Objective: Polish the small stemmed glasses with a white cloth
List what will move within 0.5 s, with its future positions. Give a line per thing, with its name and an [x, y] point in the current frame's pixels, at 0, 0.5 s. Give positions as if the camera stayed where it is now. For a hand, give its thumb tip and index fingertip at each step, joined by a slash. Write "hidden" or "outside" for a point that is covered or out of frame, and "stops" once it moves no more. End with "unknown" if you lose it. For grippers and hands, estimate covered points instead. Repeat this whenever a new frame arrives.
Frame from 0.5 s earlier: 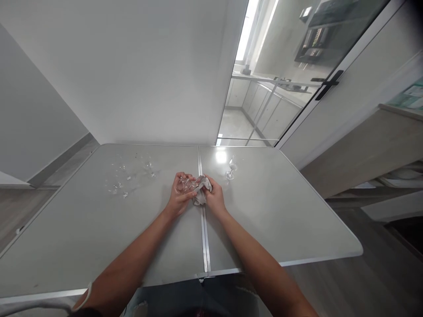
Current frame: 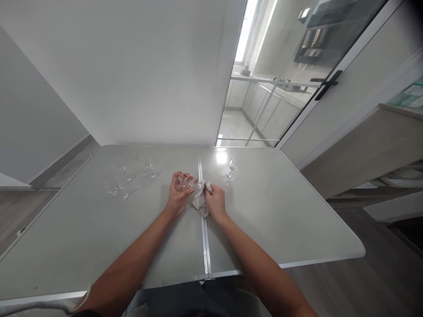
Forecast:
left hand: [195, 190]/[184, 177] [187, 182]/[177, 174]

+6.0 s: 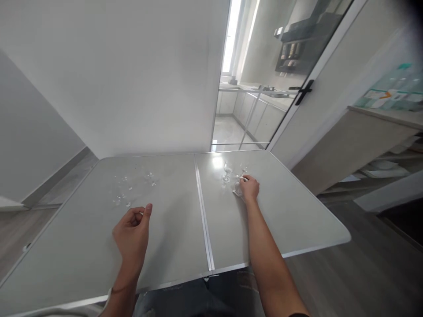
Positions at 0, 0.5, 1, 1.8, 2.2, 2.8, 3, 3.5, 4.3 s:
white cloth: [239, 189] [242, 189] [244, 184] [214, 178] [218, 182] [198, 188] stops
small clear stemmed glass: [121, 201] [121, 201] [123, 196] [189, 186] [190, 188] [192, 191] stops
left hand: [151, 206]/[148, 213] [127, 209]/[111, 213] [134, 193]/[125, 190] [191, 192]/[186, 180] [193, 194]/[189, 181] [195, 197]/[191, 184] [196, 200]/[193, 186] [196, 197]/[192, 185] [198, 197]/[193, 184]
right hand: [245, 180]/[244, 177] [249, 179]/[250, 177] [255, 171]/[246, 168] [221, 171]/[218, 176] [228, 168]/[225, 174] [204, 200]/[197, 185] [206, 199]/[201, 173] [206, 187]/[200, 173] [203, 185]/[196, 179]

